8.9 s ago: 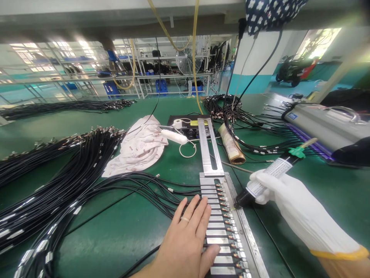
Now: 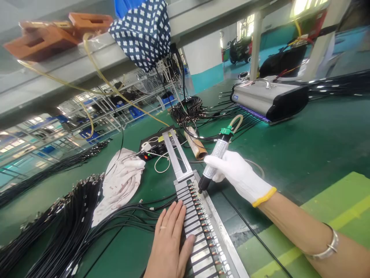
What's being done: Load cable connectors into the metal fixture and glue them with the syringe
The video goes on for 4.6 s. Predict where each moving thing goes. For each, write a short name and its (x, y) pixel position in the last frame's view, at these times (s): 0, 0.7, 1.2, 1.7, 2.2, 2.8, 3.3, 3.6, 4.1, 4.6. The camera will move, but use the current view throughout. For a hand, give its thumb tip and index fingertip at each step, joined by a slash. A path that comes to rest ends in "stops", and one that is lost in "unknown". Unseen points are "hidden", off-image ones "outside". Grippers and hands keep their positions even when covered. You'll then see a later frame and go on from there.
black glue syringe with white label and green cap: (214, 160) (215, 164) (212, 169) (211, 170) (212, 169) (213, 168) (212, 173) (213, 170) (212, 163) (225, 163)
left hand: (189, 232)/(187, 207) (194, 237)/(191, 210) (195, 240)/(190, 212) (196, 240)/(191, 212) (196, 240)/(191, 213) (197, 240)/(191, 212) (197, 240)/(191, 213) (197, 241)/(191, 214) (193, 240)/(196, 221) (190, 240)/(196, 221)
right hand: (204, 158)/(209, 167) (204, 164)/(210, 171) (200, 171)/(208, 177) (199, 172)/(209, 178) (201, 172)/(209, 177) (201, 172)/(208, 176) (199, 175)/(208, 180) (201, 173)/(208, 176) (200, 167)/(207, 168) (214, 162)/(217, 165)

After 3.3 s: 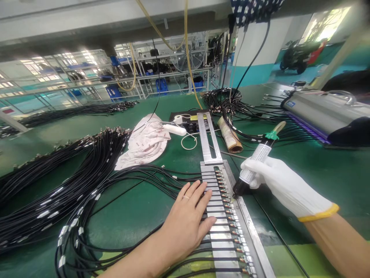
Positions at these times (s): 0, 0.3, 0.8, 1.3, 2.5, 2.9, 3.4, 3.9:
black glue syringe with white label and green cap: (254, 164) (256, 163) (264, 155) (277, 161) (280, 164) (278, 166) (273, 169) (271, 170)
left hand: (213, 218)/(212, 193) (214, 218)/(213, 193) (213, 216)/(218, 202) (209, 214)/(219, 201) (206, 212)/(216, 200) (207, 214)/(217, 201) (210, 217)/(218, 202) (215, 217)/(219, 203)
right hand: (240, 162)/(243, 171) (242, 160)/(243, 167) (251, 153)/(249, 159) (266, 155)/(259, 160) (261, 159)/(258, 171) (262, 163)/(258, 170) (259, 165)/(254, 169) (256, 167)/(256, 173)

